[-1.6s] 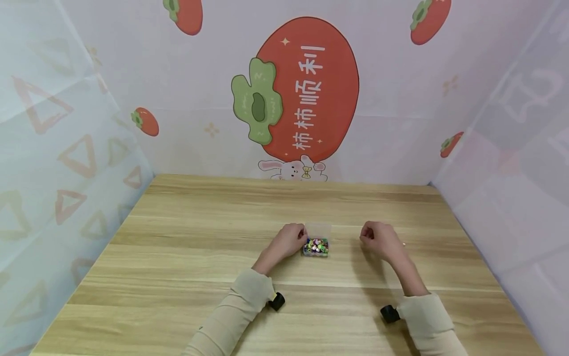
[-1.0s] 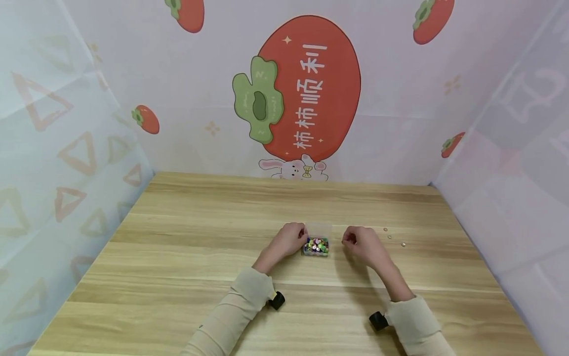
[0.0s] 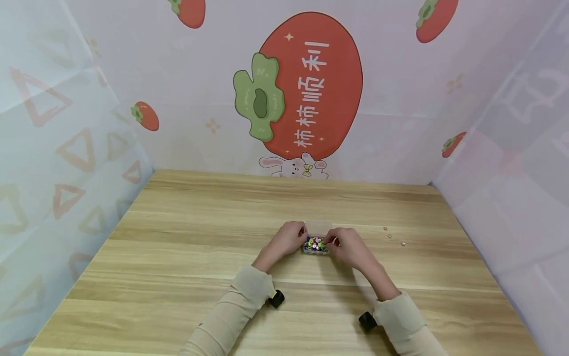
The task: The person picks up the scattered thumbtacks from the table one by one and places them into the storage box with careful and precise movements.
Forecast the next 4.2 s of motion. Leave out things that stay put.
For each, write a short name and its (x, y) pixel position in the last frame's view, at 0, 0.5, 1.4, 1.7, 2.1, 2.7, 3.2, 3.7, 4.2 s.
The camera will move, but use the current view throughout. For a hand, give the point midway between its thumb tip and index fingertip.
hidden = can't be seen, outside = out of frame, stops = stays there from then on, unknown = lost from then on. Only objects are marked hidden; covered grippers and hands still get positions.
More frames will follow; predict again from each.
small pale thumbtack: (389, 236) (389, 236) (389, 236) (390, 237) (390, 238) (373, 239) (350, 241) (328, 242) (318, 245)
right hand: (323, 246) (350, 240) (389, 237) (390, 239) (391, 239) (373, 241) (348, 243) (326, 244) (316, 247)

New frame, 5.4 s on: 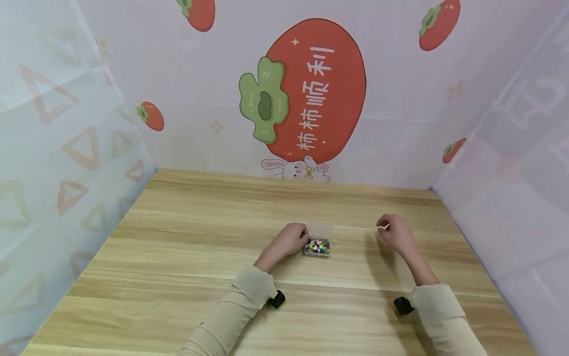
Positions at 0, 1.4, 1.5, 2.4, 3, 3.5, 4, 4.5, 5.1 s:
small orange thumbtack: hidden (385, 235) (383, 236) (359, 248) (341, 244) (332, 244) (324, 243) (322, 244) (318, 243)
right hand: (376, 229) (386, 237) (384, 238) (354, 244) (338, 245) (328, 246) (322, 246) (318, 246) (316, 245)

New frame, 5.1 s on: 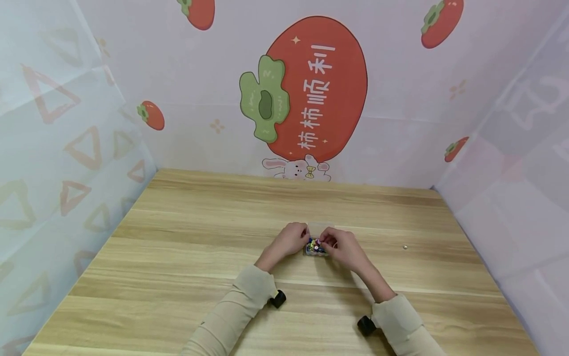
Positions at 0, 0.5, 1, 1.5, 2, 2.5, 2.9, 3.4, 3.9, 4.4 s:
small gold thumbtack: (405, 247) (405, 247) (405, 247) (405, 247) (404, 248) (403, 248) (403, 248) (403, 246) (389, 243) (368, 241)
right hand: (317, 245) (313, 241) (314, 240) (352, 235) (393, 241) (401, 250) (402, 250) (405, 250) (387, 246) (366, 243)

